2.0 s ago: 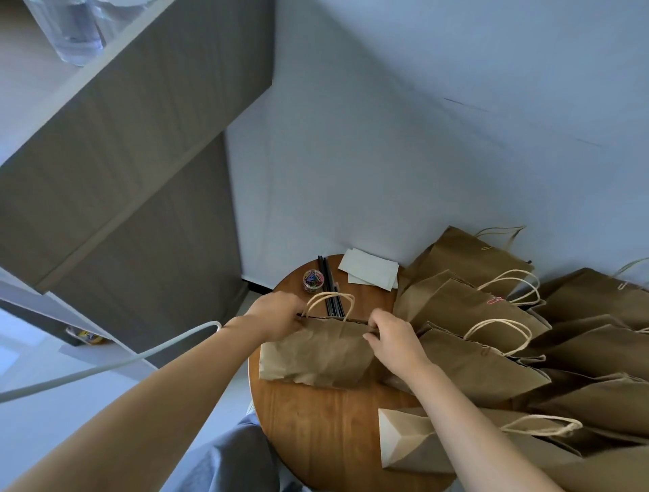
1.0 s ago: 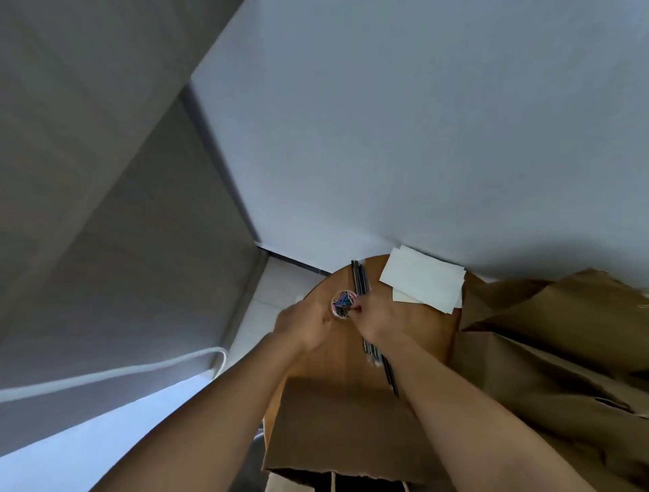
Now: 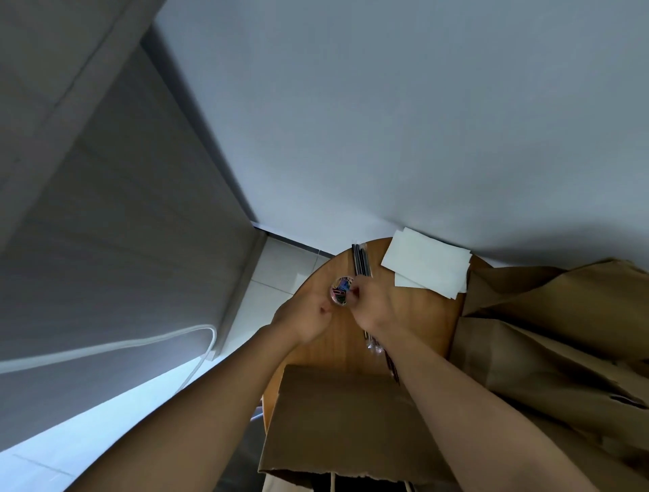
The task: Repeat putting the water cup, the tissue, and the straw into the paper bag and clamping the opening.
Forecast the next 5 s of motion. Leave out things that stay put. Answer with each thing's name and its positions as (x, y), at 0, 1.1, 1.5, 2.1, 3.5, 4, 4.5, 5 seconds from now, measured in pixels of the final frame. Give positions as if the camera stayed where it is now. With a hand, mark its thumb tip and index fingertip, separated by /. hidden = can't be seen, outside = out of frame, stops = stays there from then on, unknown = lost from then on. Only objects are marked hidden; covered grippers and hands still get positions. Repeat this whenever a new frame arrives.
brown paper bag with handles: (350, 426) outside outside outside outside outside outside outside
left hand: (323, 308)/(323, 319) outside/(363, 468) (366, 490)/(368, 472) (370, 469)/(372, 469) (359, 443)/(364, 463) (324, 462)/(320, 454) (282, 479)/(271, 466) outside
right hand: (351, 290)/(350, 296) outside outside outside/(380, 453) outside/(358, 459) outside outside outside

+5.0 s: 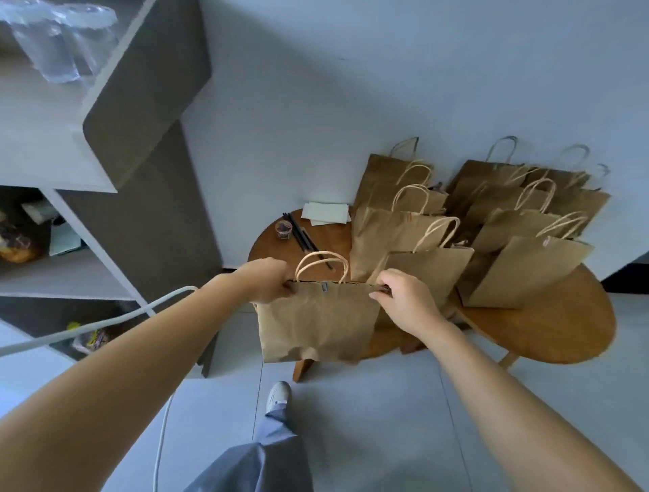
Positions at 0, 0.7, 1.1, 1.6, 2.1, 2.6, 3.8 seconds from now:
brown paper bag with handles: (317, 321) (577, 379) outside outside outside (643, 229) outside
blue paper clip: (324, 287) (595, 343) outside outside outside (638, 214) outside
left hand: (292, 289)/(279, 291) (543, 334)/(533, 327) (621, 292)/(606, 292) outside/(636, 259) (592, 219)/(587, 225) (578, 223)/(572, 226) (583, 308)/(559, 295)
right hand: (369, 291)/(381, 293) outside outside outside outside (633, 223)/(627, 221) (611, 294)/(587, 288)

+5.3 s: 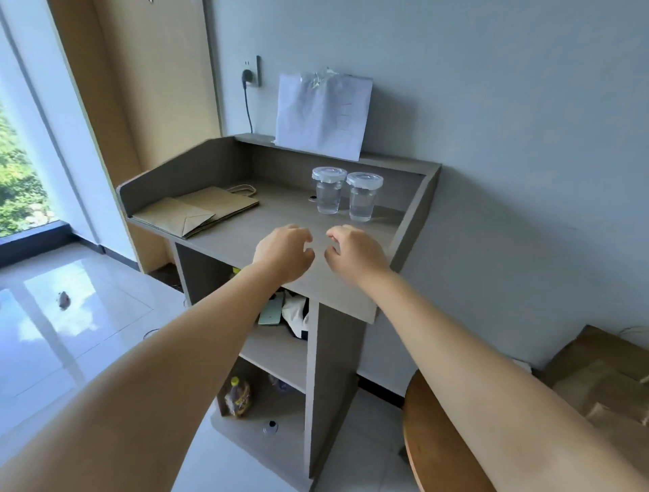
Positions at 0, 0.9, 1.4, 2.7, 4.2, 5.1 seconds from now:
brown paper bag with handles: (198, 209) (207, 211) (204, 201) (281, 286) (322, 462) (360, 457)
left hand: (309, 242)/(309, 232) (212, 220)/(207, 207) (196, 192)/(187, 203) (246, 265)/(253, 260) (304, 400)/(320, 406) (343, 387)/(336, 402)
right hand: (332, 244)/(328, 231) (225, 220)/(227, 215) (205, 187)/(211, 205) (304, 235)/(361, 262) (356, 486)/(355, 486) outside

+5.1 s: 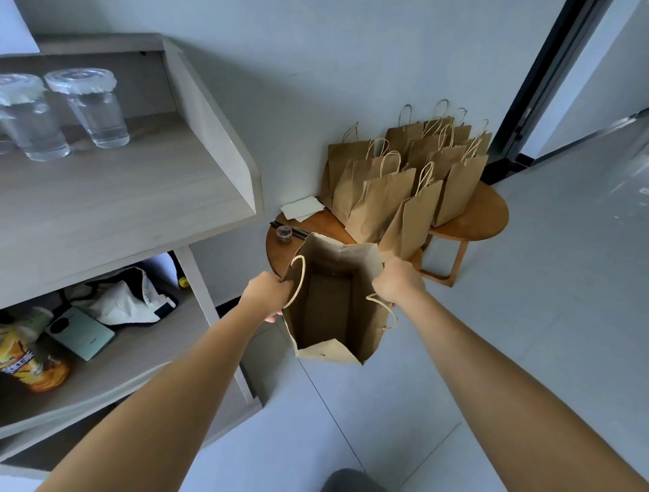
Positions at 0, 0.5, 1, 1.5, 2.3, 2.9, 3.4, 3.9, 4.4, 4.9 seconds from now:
brown paper bag with handles: (333, 301) (337, 278) (329, 271) (335, 253) (333, 269) stops
clear lidded water cup: (94, 108) (94, 108) (94, 108) (94, 108) (94, 108) (95, 108) (101, 114) (119, 122) (151, 167) (271, 227)
left hand: (285, 281)/(287, 296) (312, 241)/(312, 253) (310, 226)/(310, 237) (318, 187)/(318, 200) (149, 124)/(154, 137) (101, 116)/(65, 115) (121, 123)/(81, 122) (133, 137)/(104, 134) (168, 185)/(134, 170) (292, 256)/(256, 232)
right hand: (381, 274)/(384, 271) (373, 237)/(374, 239) (356, 218)/(357, 222) (342, 182)/(346, 192) (168, 109)/(166, 102) (81, 77)/(84, 65) (63, 83)/(85, 76) (84, 103)/(105, 82) (109, 158)/(131, 113) (252, 234)/(265, 176)

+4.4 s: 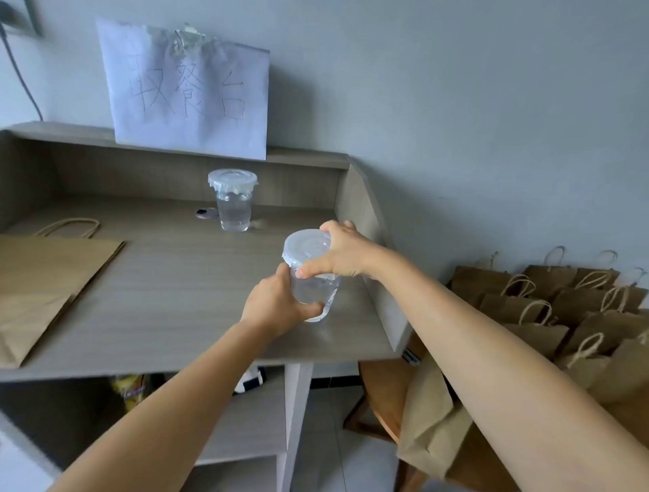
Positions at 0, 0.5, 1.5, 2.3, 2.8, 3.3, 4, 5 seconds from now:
brown paper bag with handles: (434, 418) (434, 418) (446, 404) (433, 397) (438, 400) (445, 411) stops
clear lidded water cup: (312, 274) (419, 394) (515, 329) (478, 347) (465, 373) (446, 400) (458, 388) (458, 388)
left hand: (323, 300)/(298, 273) (445, 454)/(404, 396) (462, 381)/(460, 383) (479, 399)/(429, 348) (474, 393)/(442, 345) (481, 402)/(437, 347) (454, 317)/(445, 326) (392, 318)/(393, 319)
right hand: (292, 272)/(318, 229) (422, 432)/(437, 341) (515, 331)/(523, 296) (487, 362)/(472, 325) (479, 389)/(454, 348) (446, 385)/(434, 370) (463, 338)/(451, 334) (406, 321)/(401, 324)

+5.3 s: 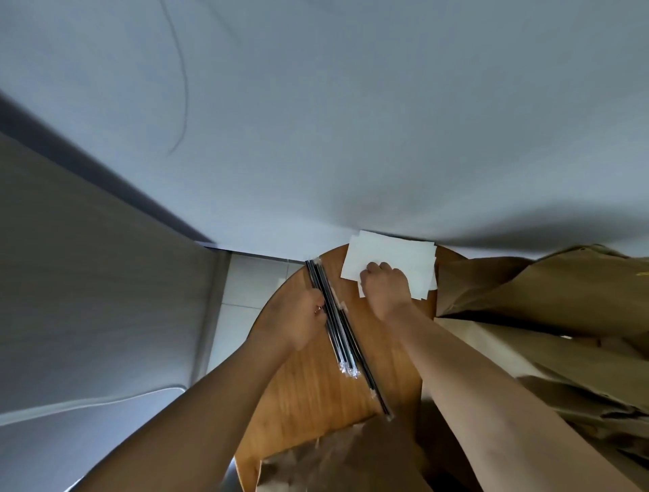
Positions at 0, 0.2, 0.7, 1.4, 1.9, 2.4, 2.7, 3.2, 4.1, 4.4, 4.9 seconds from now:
white tissue: (390, 260) (391, 258) (328, 295) (329, 299) (427, 373) outside outside outside hidden hidden hidden
wrapped black straw: (366, 365) (366, 365) (366, 365) (372, 331) (412, 430) outside hidden hidden hidden hidden hidden
left hand: (321, 306)/(321, 309) (328, 303)/(330, 294) (333, 300)/(323, 282) (328, 305)/(321, 287) (432, 393)/(448, 386) outside outside outside outside (267, 485)/(272, 469) (268, 352)/(274, 348)
right hand: (373, 277)/(365, 274) (375, 271)/(371, 274) (367, 303)/(363, 313) (367, 306)/(370, 310) (409, 381)/(457, 328) outside unknown

